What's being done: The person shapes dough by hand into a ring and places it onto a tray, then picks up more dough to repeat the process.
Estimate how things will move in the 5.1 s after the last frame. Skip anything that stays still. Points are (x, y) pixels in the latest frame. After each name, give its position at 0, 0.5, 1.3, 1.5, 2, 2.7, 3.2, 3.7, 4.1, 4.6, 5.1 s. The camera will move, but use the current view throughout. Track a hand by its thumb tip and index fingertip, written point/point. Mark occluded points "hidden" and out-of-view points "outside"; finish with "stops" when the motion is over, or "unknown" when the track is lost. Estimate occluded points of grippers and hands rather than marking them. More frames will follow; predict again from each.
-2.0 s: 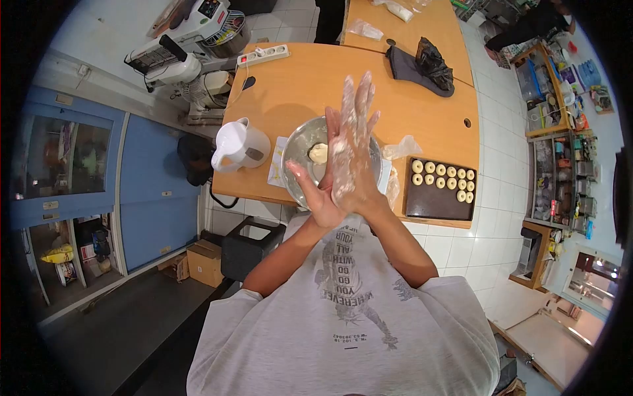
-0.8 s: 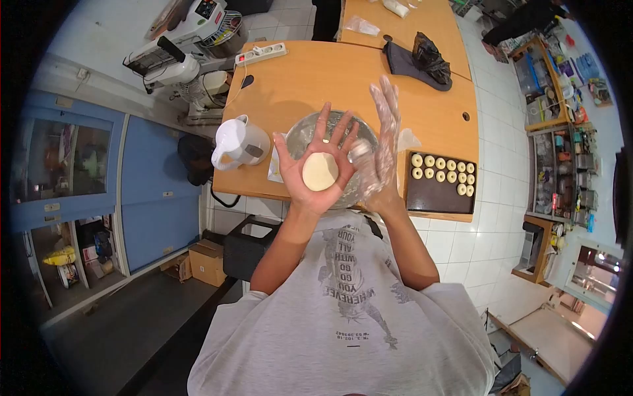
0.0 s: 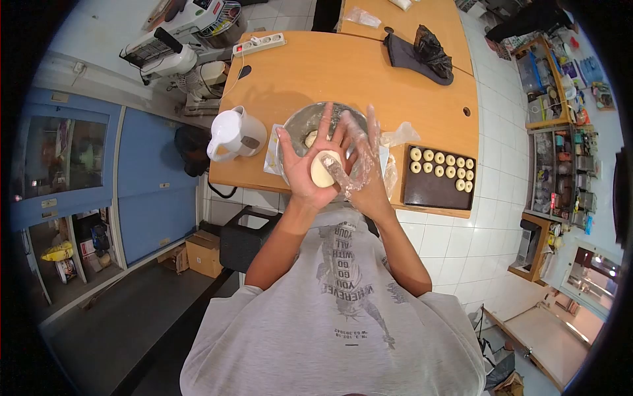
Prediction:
small smooth pale dough piece: (325, 169) (332, 159) (337, 154) (338, 157) (338, 160) (338, 175) (331, 170) (340, 166) (344, 167) (335, 162) (333, 171)
left hand: (271, 127)/(332, 103) (290, 128)/(330, 113) (323, 162)/(323, 144) (328, 160)/(325, 137) (329, 168)/(325, 146) (323, 175)/(325, 158) (323, 172)/(325, 152) (322, 161)/(328, 145) (322, 161)/(341, 152) (319, 164)/(318, 153) (310, 154)/(333, 127)
right hand: (327, 160)/(354, 114) (334, 164)/(339, 146) (340, 164)/(351, 138) (338, 179)/(347, 150) (341, 169)/(344, 145) (347, 169)/(346, 157) (355, 164)/(376, 136) (342, 181)/(351, 153) (347, 177)/(352, 155) (332, 183)/(350, 146) (336, 183)/(341, 157)

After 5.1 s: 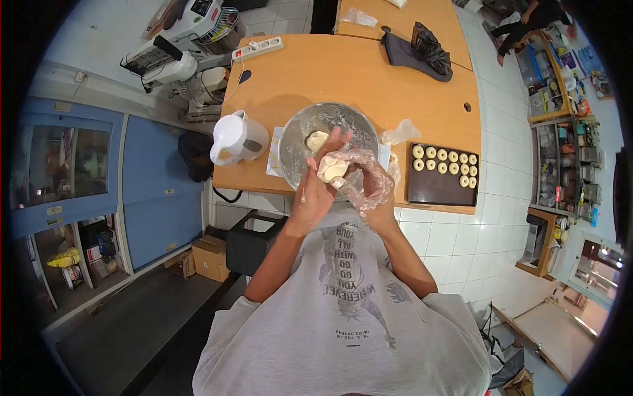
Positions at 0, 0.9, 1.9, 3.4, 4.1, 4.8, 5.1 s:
small smooth pale dough piece: (332, 169) (325, 172) (318, 173) (325, 173) (326, 177) (328, 180) (332, 182)
left hand: (308, 153)/(331, 126) (306, 146)/(336, 126) (312, 139)/(330, 119) (325, 139)/(352, 126) (320, 140)/(345, 125) (326, 141)/(359, 139) (334, 144)/(365, 146)
right hand: (335, 181)/(339, 156) (336, 177)/(335, 163) (335, 184)/(331, 162) (343, 183)/(335, 169) (344, 184)/(339, 165) (351, 196)/(339, 179) (353, 191)/(342, 180)

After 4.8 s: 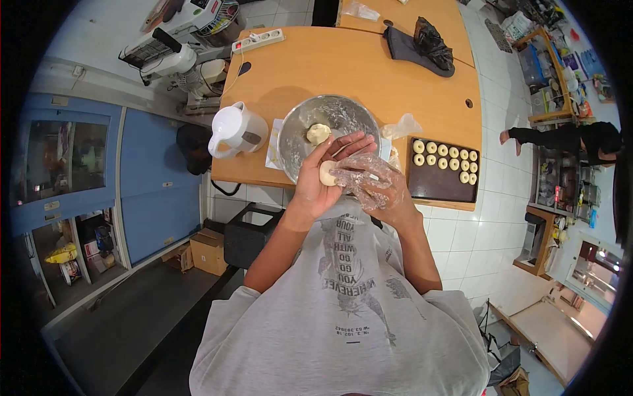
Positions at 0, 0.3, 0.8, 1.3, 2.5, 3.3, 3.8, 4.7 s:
small smooth pale dough piece: (329, 173) (333, 175) (332, 167) (330, 152) hidden hidden (358, 153) hidden
left hand: (328, 133)/(361, 131) (336, 137)/(367, 139) (330, 129)/(358, 119) (329, 110)/(364, 109) (309, 122)/(333, 97) (328, 131)/(352, 110) (337, 124)/(357, 104) (359, 136)/(367, 108)
right hand: (353, 189)/(341, 172) (355, 185)/(344, 173) (348, 178)/(345, 162) (353, 164)/(344, 148) (330, 145)/(329, 107) (337, 149)/(336, 118) (355, 131)/(352, 95) (356, 141)/(360, 98)

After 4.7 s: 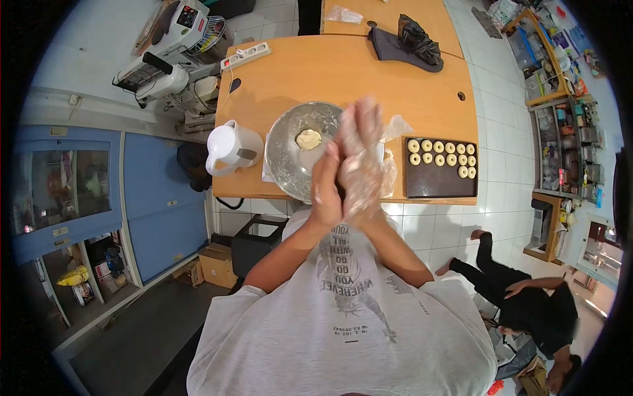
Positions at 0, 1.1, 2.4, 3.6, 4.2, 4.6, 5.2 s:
small smooth pale dough piece: hidden (309, 185) (318, 167) (322, 175) (318, 170) (321, 168) (324, 164)
left hand: (336, 150)/(345, 119) (284, 135)/(325, 112) (284, 129)/(325, 105) (264, 132)/(327, 96) (263, 126)/(325, 93) unknown
right hand: (331, 156)/(331, 113) (350, 185)/(349, 133) (359, 149)/(373, 103) (322, 175)/(353, 139) (331, 158)/(354, 136) (332, 152)/(353, 130) (318, 161)/(365, 119)

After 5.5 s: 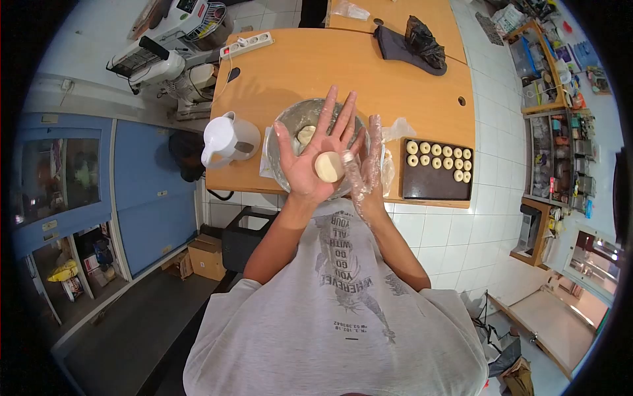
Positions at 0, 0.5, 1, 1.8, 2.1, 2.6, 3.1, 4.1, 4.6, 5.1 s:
small smooth pale dough piece: (329, 166) (328, 167) (328, 165) (322, 165) (327, 163) (338, 153) (338, 151) (342, 156) (341, 165) (339, 164)
left hand: (267, 122)/(337, 88) (262, 125)/(329, 87) (268, 123)/(330, 89) (264, 120)/(329, 86) (267, 120)/(331, 90) (295, 126)/(325, 112) (328, 149)/(329, 137) (329, 163)/(326, 146) (331, 171)/(330, 148) (325, 169)/(325, 153)
right hand: (333, 157)/(376, 122) (315, 174)/(363, 124) (318, 165)/(361, 120) (332, 160)/(366, 127) (338, 160)/(370, 115) (339, 162)/(343, 140) (348, 150)/(348, 138) (334, 172)/(346, 140) (347, 182)/(349, 154) (346, 175)/(347, 152)

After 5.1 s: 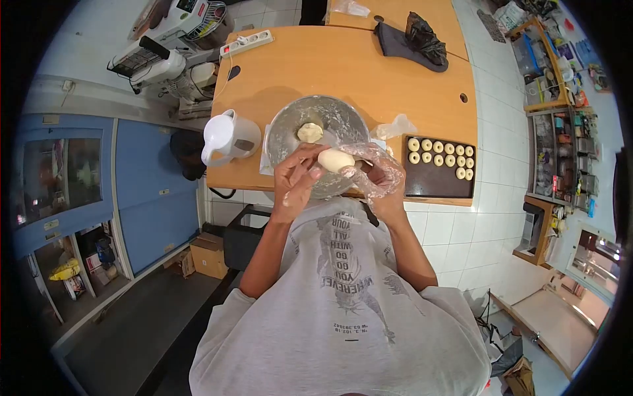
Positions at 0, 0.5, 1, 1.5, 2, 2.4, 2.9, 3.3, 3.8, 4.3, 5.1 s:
small smooth pale dough piece: (336, 160) (339, 174) (339, 169) (343, 152) (346, 149) (344, 149) (338, 167) (340, 169) stops
left hand: (322, 166)/(322, 149) (326, 169)/(325, 161) (326, 169)/(326, 151) (330, 158)/(324, 138) (339, 160)/(333, 149) (338, 164)/(333, 135) (331, 170)/(334, 148) (339, 182)/(337, 149) (330, 169)/(336, 152) stops
right hand: (344, 172)/(344, 148) (349, 168)/(343, 157) (352, 157)/(366, 135) (345, 165)/(359, 141) (349, 162)/(360, 149) (352, 162)/(360, 142) (348, 183)/(347, 157) (354, 181)/(352, 162) (355, 181)/(356, 158) (358, 177)/(357, 163) (360, 181)/(355, 164)

